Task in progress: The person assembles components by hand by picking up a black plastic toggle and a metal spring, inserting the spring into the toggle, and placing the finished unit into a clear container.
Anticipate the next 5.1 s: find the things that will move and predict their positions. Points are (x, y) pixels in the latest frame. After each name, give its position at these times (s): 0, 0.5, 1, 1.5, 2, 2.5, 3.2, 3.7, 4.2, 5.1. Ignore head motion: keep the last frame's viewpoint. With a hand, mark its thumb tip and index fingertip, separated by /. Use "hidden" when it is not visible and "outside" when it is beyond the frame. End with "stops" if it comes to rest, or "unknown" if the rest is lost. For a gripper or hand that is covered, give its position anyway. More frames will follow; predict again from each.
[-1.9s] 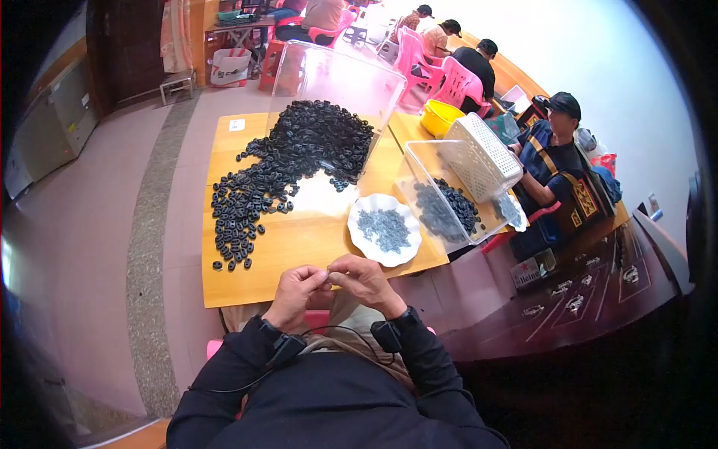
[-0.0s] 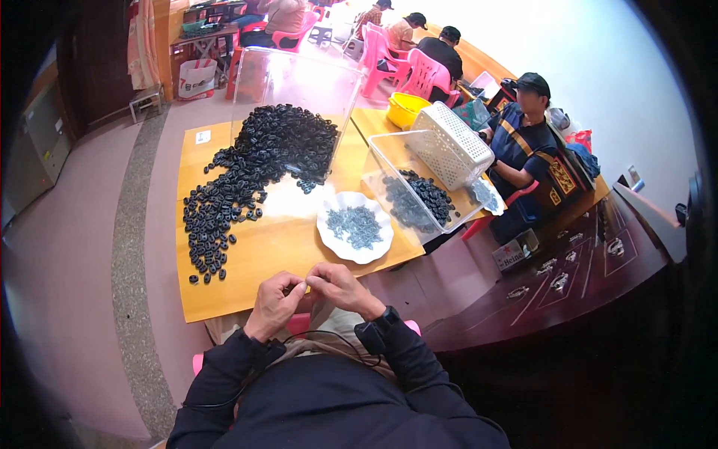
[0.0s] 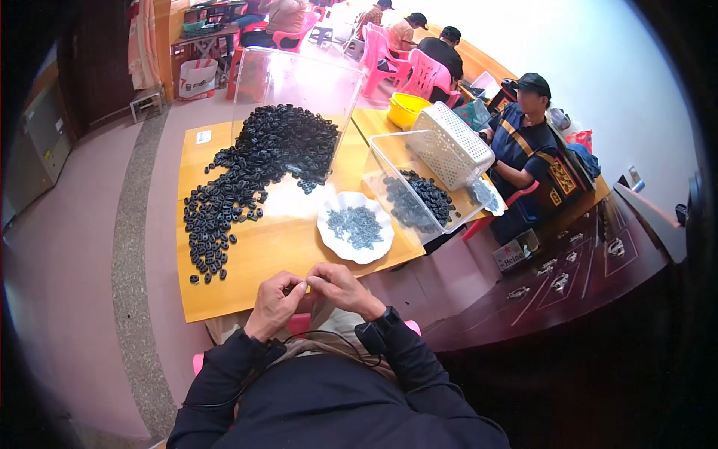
left hand: (303, 286)/(303, 286) (299, 281)/(303, 284) (296, 276)/(300, 281) (296, 275)/(301, 279) (290, 274)/(298, 271) (286, 276)/(289, 271) unknown
right hand: (308, 279)/(310, 286) (309, 280)/(308, 280) (364, 233)/(363, 234) (305, 276)/(301, 271) (306, 267)/(302, 268) (302, 271)/(299, 271) (301, 273)/(299, 273) (301, 272)/(298, 273) (300, 273)/(298, 274) (306, 270)/(298, 267)

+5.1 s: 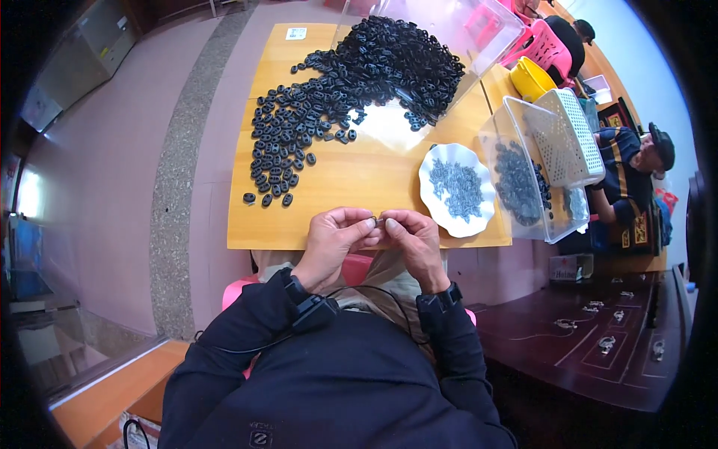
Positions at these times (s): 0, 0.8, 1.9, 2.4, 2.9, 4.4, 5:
small black toggle plunger: (375, 221) (356, 203) (345, 193) (344, 192) (344, 191) (353, 198) (349, 197)
small metal spring: (380, 220) (360, 206) (350, 191) (349, 190) (350, 189) hidden hidden
black oval toggle body: (352, 135) (352, 135) (352, 135) (343, 139) (350, 143) (365, 202) (365, 205)
left hand: (369, 221)/(372, 215) (356, 208)/(355, 200) (342, 195)/(340, 190) (342, 195)/(340, 189) (342, 194)/(340, 190) (356, 207)/(352, 194) (353, 207)/(348, 193)
right hand: (390, 222)/(381, 215) (384, 205)/(379, 199) (350, 145)/(352, 139) (349, 144)/(350, 137) (350, 145)/(354, 137) (372, 208)/(364, 193) (367, 214)/(360, 199)

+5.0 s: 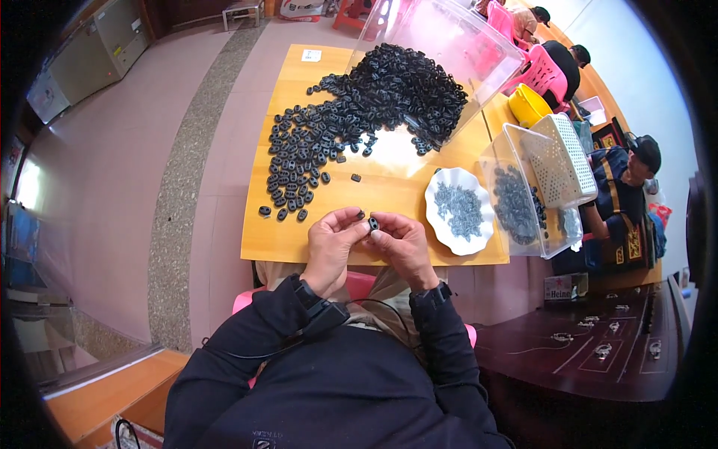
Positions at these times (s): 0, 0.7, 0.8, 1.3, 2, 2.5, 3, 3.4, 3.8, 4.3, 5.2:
small black toggle plunger: (360, 214) (362, 217) (361, 215) (362, 217) (367, 221) (371, 224) (374, 224) (375, 225) (377, 226) (380, 231) (375, 234)
left hand: (364, 224)/(359, 211) (364, 224)/(361, 212) (363, 223)/(359, 211) (358, 219)/(358, 212) (364, 224)/(365, 217) (366, 227)/(369, 219) (368, 227)/(370, 221) (370, 228)/(371, 222) (372, 231)/(372, 225) (377, 237)/(377, 231) (369, 231)/(370, 230)

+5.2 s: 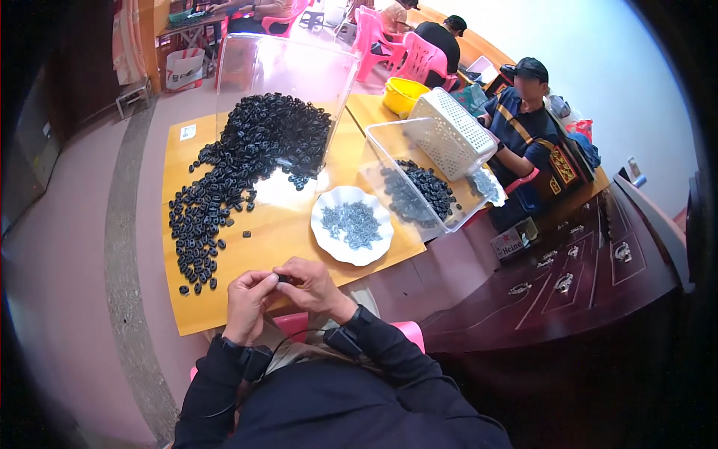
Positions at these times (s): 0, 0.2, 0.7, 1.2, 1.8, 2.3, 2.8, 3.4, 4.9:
black oval toggle body: (282, 277) (283, 278) (409, 180) hidden hidden hidden hidden hidden hidden
small black toggle plunger: (247, 233) (247, 233) (247, 233) (247, 233) (247, 233) (256, 242) (273, 269) (274, 273) (282, 274)
left hand: (272, 277)/(273, 276) (273, 276)/(274, 275) (273, 274)/(275, 274) (272, 276)/(275, 278) (273, 272)/(273, 268) (262, 268)/(259, 260) (268, 268)/(271, 266) (268, 271)/(268, 269) (279, 276)/(280, 268)
right hand: (280, 284)/(276, 271) (281, 283)/(278, 269) (408, 187)/(411, 169) (409, 198)/(409, 191) (276, 246)/(275, 239) (260, 240)/(262, 238) (278, 271)/(275, 265) (345, 236)/(343, 230) (326, 246)/(328, 247)

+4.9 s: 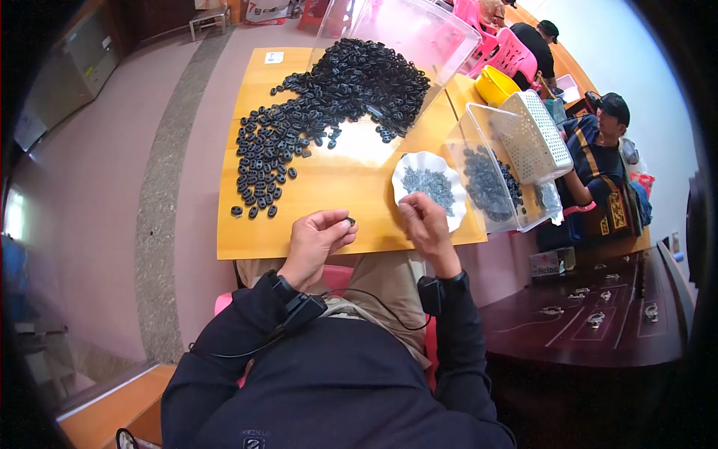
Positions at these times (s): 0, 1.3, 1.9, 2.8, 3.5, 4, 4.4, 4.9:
small metal spring: (402, 203) hidden hidden (357, 220) stops
right hand: (401, 206)/(402, 207) (360, 220)/(360, 219) (361, 220)/(364, 216) (364, 215)/(359, 215) (359, 222)/(356, 223) stops

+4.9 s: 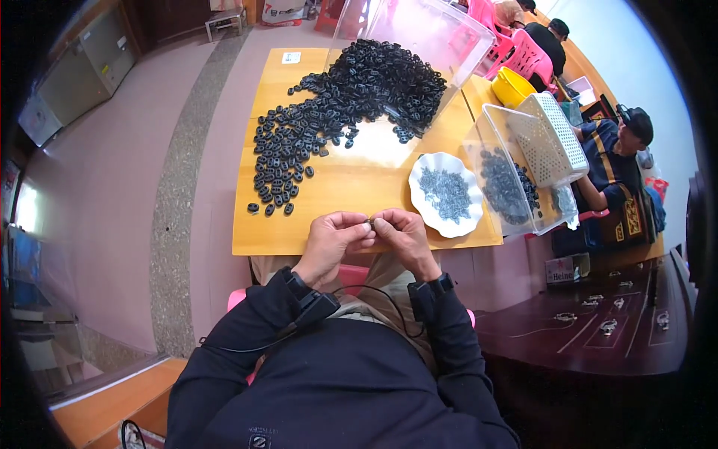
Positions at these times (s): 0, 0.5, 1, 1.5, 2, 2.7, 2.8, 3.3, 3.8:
black oval toggle body: hidden hidden hidden hidden hidden hidden hidden (402, 136) (394, 149)
right hand: (376, 222)/(371, 223) (379, 221)/(373, 223) (376, 222)/(372, 225) (381, 219)/(375, 215) (380, 221)/(374, 215) (383, 213)/(380, 209) (397, 193)/(397, 189) (406, 145)/(412, 144) (400, 153)/(404, 150)

